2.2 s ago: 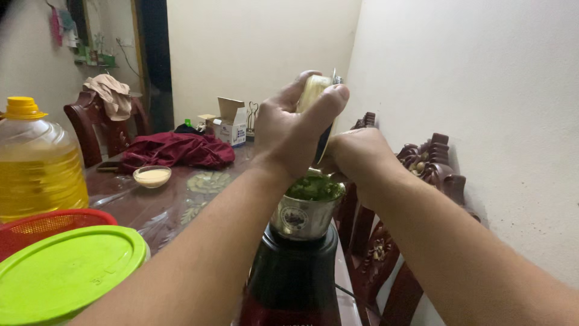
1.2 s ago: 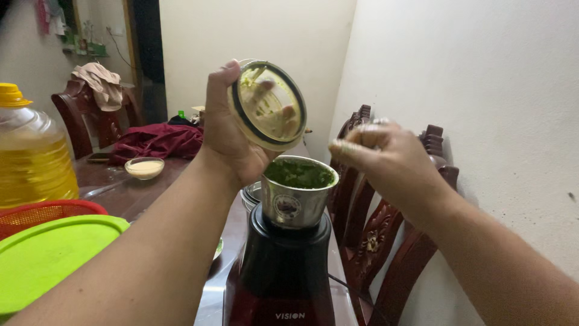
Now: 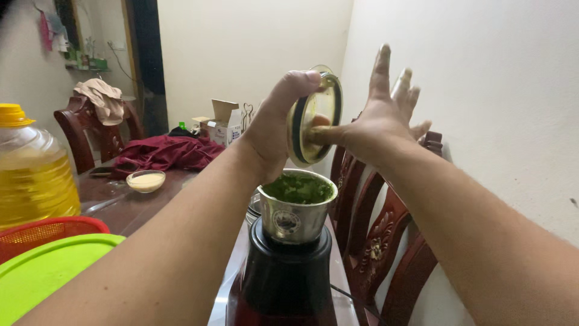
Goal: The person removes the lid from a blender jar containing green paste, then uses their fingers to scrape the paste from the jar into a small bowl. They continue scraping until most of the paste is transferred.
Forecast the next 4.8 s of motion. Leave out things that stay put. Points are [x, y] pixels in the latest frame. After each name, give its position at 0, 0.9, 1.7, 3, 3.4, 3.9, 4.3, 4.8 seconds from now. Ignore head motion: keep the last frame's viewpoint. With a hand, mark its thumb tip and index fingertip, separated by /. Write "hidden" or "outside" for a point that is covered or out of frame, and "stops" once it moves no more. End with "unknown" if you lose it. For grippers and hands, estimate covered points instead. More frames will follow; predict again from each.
clear round jar lid with black gasket: [315, 118] [257, 111] [279, 105] outside outside outside outside outside
left hand: [314, 76]/[336, 94] [209, 78]/[264, 85] [267, 59]/[282, 63] [70, 278]/[149, 259] outside outside outside outside
right hand: [310, 137]/[393, 47] [338, 190]/[348, 153] [301, 140]/[269, 110] [199, 325]/[197, 301] outside outside outside outside

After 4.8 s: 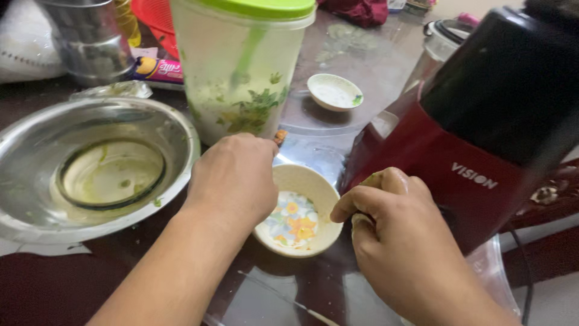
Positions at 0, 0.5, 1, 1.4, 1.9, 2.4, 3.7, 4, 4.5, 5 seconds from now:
left hand: [256, 170]/[270, 160] [270, 156]/[270, 159] [207, 105]/[210, 98] [241, 121]/[234, 111] [251, 160]/[255, 158] [276, 144]/[280, 134] outside outside outside outside
right hand: [362, 221]/[341, 221] [393, 221]/[385, 211] [386, 211]/[382, 200] [389, 218]/[375, 192] [363, 224]/[329, 195] [369, 208]/[346, 188] outside outside outside outside

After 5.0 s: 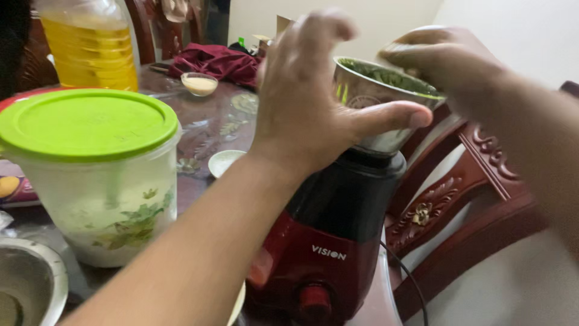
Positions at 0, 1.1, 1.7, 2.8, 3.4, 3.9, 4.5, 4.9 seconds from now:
steel blender jar: [385, 104] [398, 112] [408, 107] [393, 30] [110, 152] [114, 259] [188, 236] [182, 230]
small cream bowl with floral print: [238, 303] [238, 303] [238, 303] [238, 303] [238, 303] [182, 316] outside outside
left hand: [430, 128]/[351, 39] [428, 113]/[362, 65] [455, 109]/[370, 75] [286, 19]/[268, 44] outside/[92, 148] outside/[89, 230] [121, 204]/[177, 200] [110, 200]/[167, 195]
right hand: [400, 51]/[393, 62] [510, 70]/[461, 54] [441, 85]/[429, 87] [415, 14]/outside [205, 149]/[173, 150] outside [251, 261]/[206, 206] outside/[193, 246]

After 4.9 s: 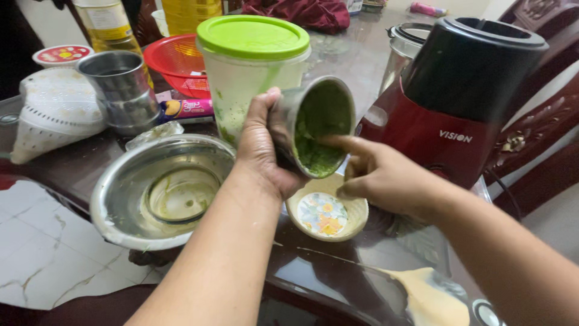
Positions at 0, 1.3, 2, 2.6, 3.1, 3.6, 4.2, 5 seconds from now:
steel blender jar: [312, 127] [314, 128] [325, 136] [315, 133] [310, 135] [315, 136] [315, 135] [320, 133]
left hand: [275, 89]/[305, 92] [280, 93]/[304, 88] [285, 98]/[314, 97] [279, 98]/[306, 93] [273, 101]/[299, 97] [279, 102]/[302, 98] [274, 106]/[302, 97] [282, 103]/[307, 97]
right hand: [338, 197]/[320, 141] [362, 202]/[331, 171] [347, 183]/[322, 145] [361, 201]/[333, 170] [360, 200]/[335, 184] [339, 187]/[316, 154] [348, 197]/[333, 189] [350, 185]/[314, 152]

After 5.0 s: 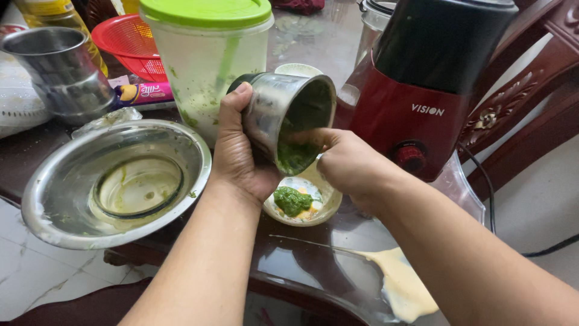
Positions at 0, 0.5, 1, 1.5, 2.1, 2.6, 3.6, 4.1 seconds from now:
steel blender jar: [288, 120] [285, 121] [281, 126] [293, 123] [285, 126] [272, 124] [283, 117] [294, 124]
left hand: [245, 88]/[274, 83] [242, 89]/[268, 81] [241, 91]/[270, 87] [248, 86]/[280, 84] [242, 91]/[269, 83] [226, 90]/[261, 86] [242, 83]/[274, 85] [250, 82]/[287, 84]
right hand: [322, 174]/[285, 142] [321, 186]/[298, 178] [323, 162]/[299, 124] [326, 179]/[293, 158] [327, 188]/[304, 180] [307, 171]/[303, 161] [291, 162]/[281, 149] [318, 171]/[290, 141]

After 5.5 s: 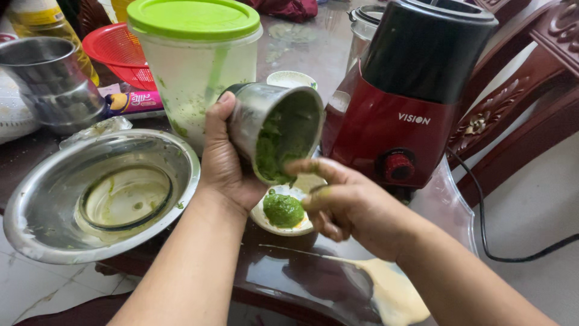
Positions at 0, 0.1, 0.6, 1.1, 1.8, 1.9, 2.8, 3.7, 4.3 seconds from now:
steel blender jar: [275, 131] [273, 132] [267, 130] [282, 132] [288, 133] [290, 133] [287, 129] [285, 134] [280, 134]
left hand: [226, 94]/[267, 91] [223, 95]/[267, 93] [220, 96]/[269, 94] [233, 93]/[270, 94] [245, 96]/[283, 96] [248, 96]/[281, 96] [245, 90]/[280, 91] [241, 95]/[280, 94] [235, 96]/[269, 93]
right hand: [311, 200]/[286, 165] [312, 173]/[293, 136] [277, 150]/[274, 132] [309, 196]/[269, 150] [331, 207]/[295, 178] [320, 204]/[292, 171] [308, 204]/[278, 164] [321, 212]/[287, 165] [319, 219]/[299, 168]

